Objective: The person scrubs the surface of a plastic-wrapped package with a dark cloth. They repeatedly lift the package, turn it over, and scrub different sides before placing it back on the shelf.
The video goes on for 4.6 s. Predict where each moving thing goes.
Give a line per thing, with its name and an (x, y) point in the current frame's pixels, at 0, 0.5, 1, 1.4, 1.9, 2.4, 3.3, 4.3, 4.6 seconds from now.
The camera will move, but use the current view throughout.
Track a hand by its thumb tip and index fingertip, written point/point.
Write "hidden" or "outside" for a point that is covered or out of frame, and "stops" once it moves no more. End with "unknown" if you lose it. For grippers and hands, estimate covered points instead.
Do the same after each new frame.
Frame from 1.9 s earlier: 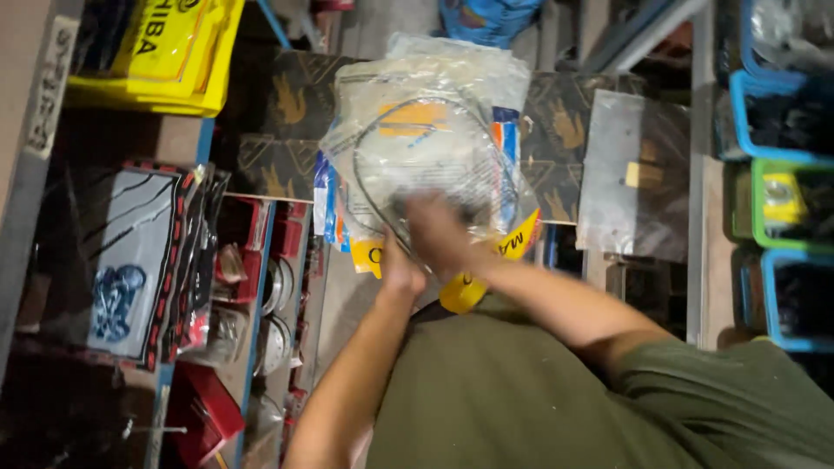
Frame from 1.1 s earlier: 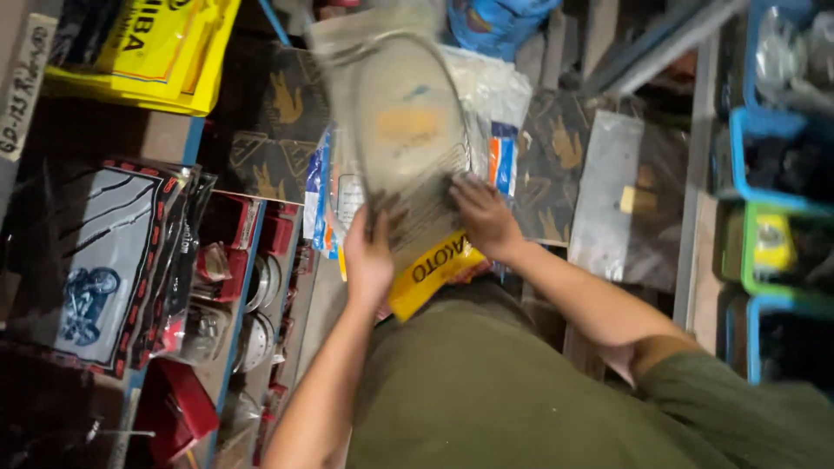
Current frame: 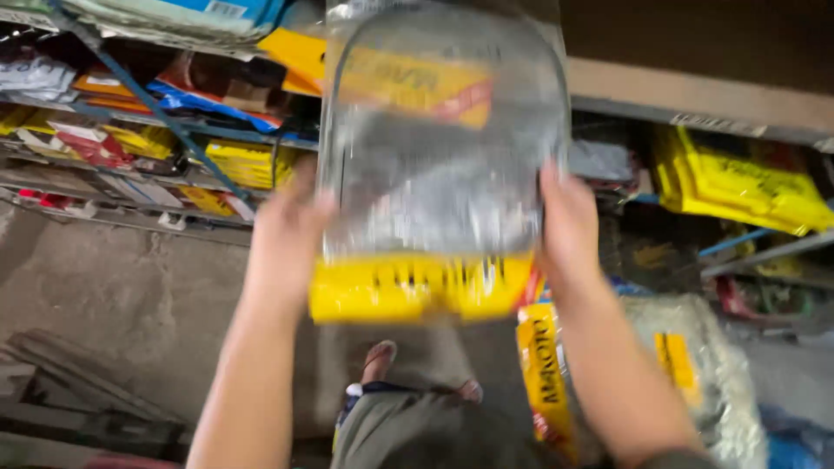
dark grey cloth: hidden (648, 443) (648, 443) (648, 443) (648, 443) (648, 443) (639, 331) (611, 293) (523, 244)
clear Makoto cable package with yellow header: (440, 156) (420, 159) (377, 85) (363, 21) (344, 34) (318, 59) hidden hidden hidden
clear Makoto cable package with yellow header: (639, 384) (639, 384) (639, 384) (639, 384) (639, 384) (556, 338) (530, 349) (517, 358) (501, 377)
left hand: (331, 212)/(320, 202) (309, 224)/(296, 195) (333, 190)/(273, 128) (275, 98)/(296, 64) (291, 114)/(267, 61) (466, 291)/(481, 277) (524, 303)/(523, 282) (492, 323)/(480, 311) (465, 328)/(471, 321)
right hand: (539, 173)/(525, 185) (416, 319)/(435, 269) (460, 173)/(452, 130) (430, 102)/(418, 54) (369, 125)/(369, 83) (481, 334)/(501, 323) (623, 327)/(647, 319) (595, 299)/(608, 293) (512, 250)/(518, 243)

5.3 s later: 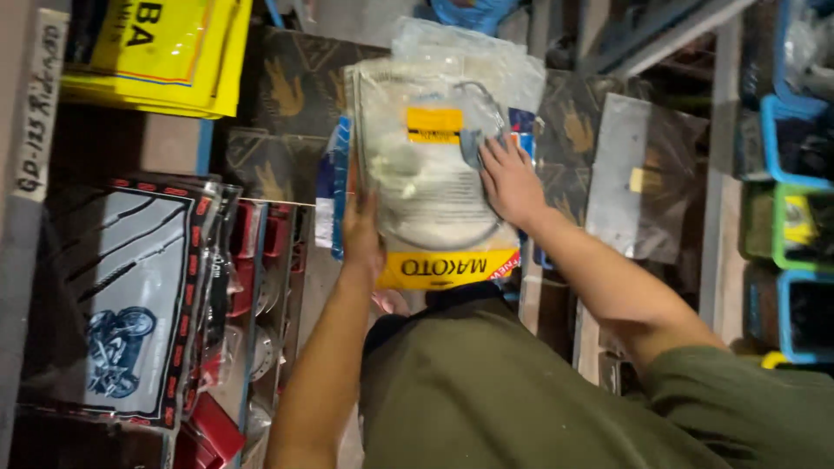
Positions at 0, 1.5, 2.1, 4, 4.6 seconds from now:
dark grey cloth: (480, 147) (494, 121) (466, 54) (357, 116) (516, 191)
clear Makoto cable package with yellow header: (434, 176) (473, 113) (464, 84) (451, 132) (466, 136)
left hand: (383, 197)/(375, 196) (421, 200)/(415, 205) (408, 180)/(403, 187) (445, 195)/(417, 170) (453, 199)/(411, 118)
right hand: (483, 178)/(478, 152) (465, 197)/(448, 172) (439, 164)/(428, 130) (358, 149)/(342, 138) (499, 238)/(497, 207)

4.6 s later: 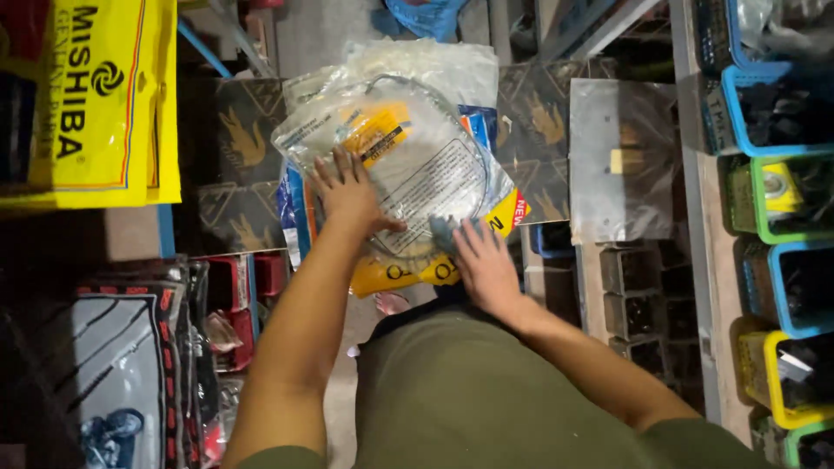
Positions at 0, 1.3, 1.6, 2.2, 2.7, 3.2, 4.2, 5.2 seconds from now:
dark grey cloth: (450, 234) (408, 175) (321, 105) (435, 240) (357, 128) (422, 207) (369, 99) (360, 147)
clear Makoto cable package with yellow header: (401, 176) (391, 160) (385, 157) (402, 172) (397, 181) (384, 176) (383, 179) (378, 184)
left hand: (405, 231)/(352, 155) (377, 203)/(350, 151) (393, 214)/(363, 192) (366, 171)/(340, 149) (386, 244)/(368, 219) (364, 198)/(341, 172) (419, 244)/(398, 215) (383, 212)/(362, 188)
right hand: (455, 261)/(449, 232) (404, 195)/(396, 170) (298, 134)/(281, 108) (442, 257)/(428, 235) (326, 157)/(308, 131) (432, 230)/(416, 204) (388, 129)/(371, 98) (381, 170)/(360, 137)

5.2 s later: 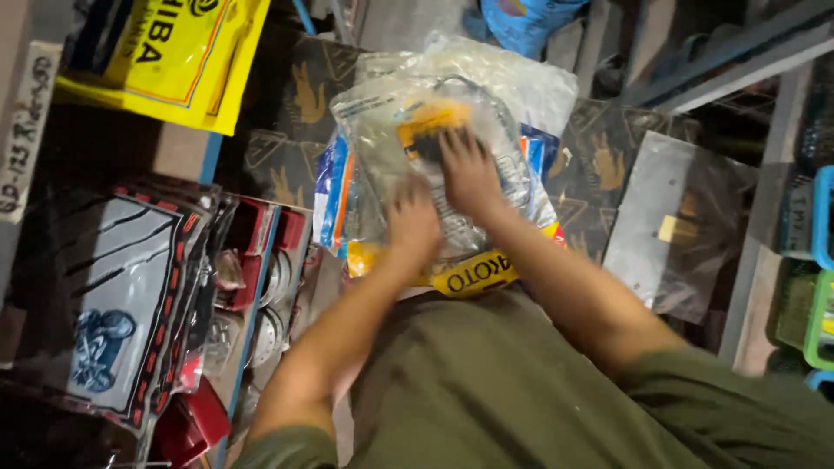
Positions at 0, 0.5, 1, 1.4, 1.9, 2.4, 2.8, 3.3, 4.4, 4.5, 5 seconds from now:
dark grey cloth: (437, 145) (426, 163) (466, 251) (415, 99) (481, 109) (554, 115) (407, 180) (342, 172) (423, 86) (383, 123) (436, 244)
clear Makoto cable package with yellow header: (440, 185) (447, 185) (450, 182) (449, 168) (457, 171) (484, 183) (420, 173) (436, 182) (464, 174) (469, 172) (469, 182)
left hand: (436, 212)/(424, 183) (434, 252)/(423, 221) (428, 188)/(407, 152) (409, 197)/(374, 171) (413, 194)/(393, 178) (510, 158)/(508, 143) (433, 215)/(396, 196) (481, 260)/(453, 226) (460, 203)/(433, 167) (460, 201)/(432, 167) (427, 195)/(413, 167)
right hand: (448, 172)/(441, 135) (413, 177)/(394, 151) (478, 252)/(462, 230) (407, 126)/(403, 105) (488, 133)/(485, 109) (563, 133)/(562, 112) (426, 192)/(411, 164) (370, 176)/(356, 163) (427, 109)/(420, 84) (396, 128)/(388, 111) (423, 255)/(417, 233)

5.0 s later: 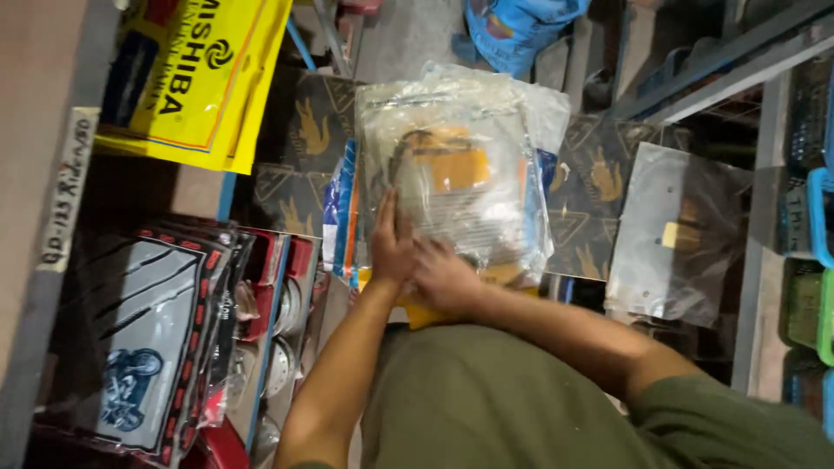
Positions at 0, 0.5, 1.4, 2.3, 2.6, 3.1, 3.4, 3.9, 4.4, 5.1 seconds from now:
dark grey cloth: (424, 264) (403, 175) (499, 206) (461, 266) (434, 308) stops
clear Makoto cable package with yellow header: (450, 202) (448, 205) (439, 216) (286, 365) outside outside outside outside outside outside
left hand: (409, 218)/(394, 192) (396, 240)/(380, 216) (404, 231)/(397, 227) outside outside outside outside outside outside (464, 276)/(457, 245)
right hand: (411, 276)/(404, 255) (401, 216)/(392, 185) (504, 234)/(507, 207) (411, 296)/(361, 251) (220, 419)/(131, 380) outside outside outside outside (485, 257)/(480, 227)

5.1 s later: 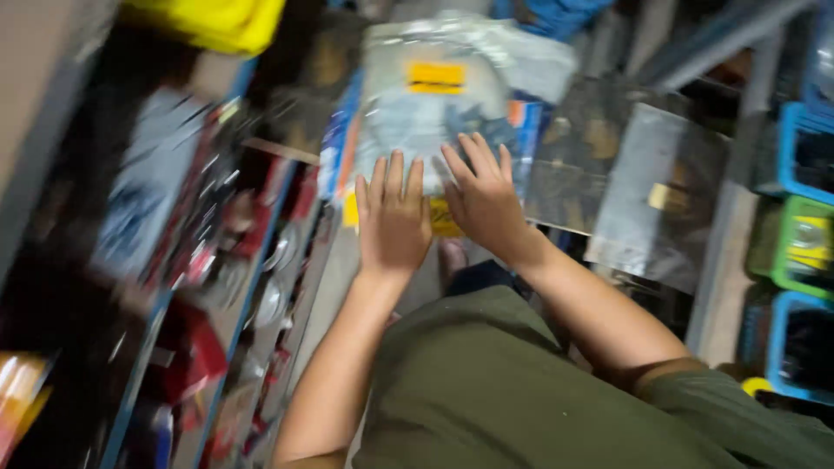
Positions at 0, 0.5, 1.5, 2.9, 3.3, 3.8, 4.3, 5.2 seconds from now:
dark grey cloth: (477, 133) (420, 81) (368, 96) (375, 79) (382, 132) (409, 177) (485, 122) (351, 68)
clear Makoto cable package with yellow header: (430, 124) (423, 120) (417, 102) (419, 138) (427, 140) (423, 140) (409, 134) (435, 118)
left hand: (421, 198)/(414, 159) (361, 167)/(340, 159) (388, 140)/(362, 118) (393, 172)/(388, 166) (382, 160)/(388, 168) (398, 186)/(404, 189) (412, 192)/(398, 159) (422, 187)/(387, 149)
right hand: (446, 185)/(439, 147) (410, 137)/(405, 105) (386, 114)/(386, 105) (374, 100)/(367, 98) (400, 165)/(396, 153) (423, 223)/(423, 193) (453, 159)/(454, 136) (371, 102)/(360, 90)

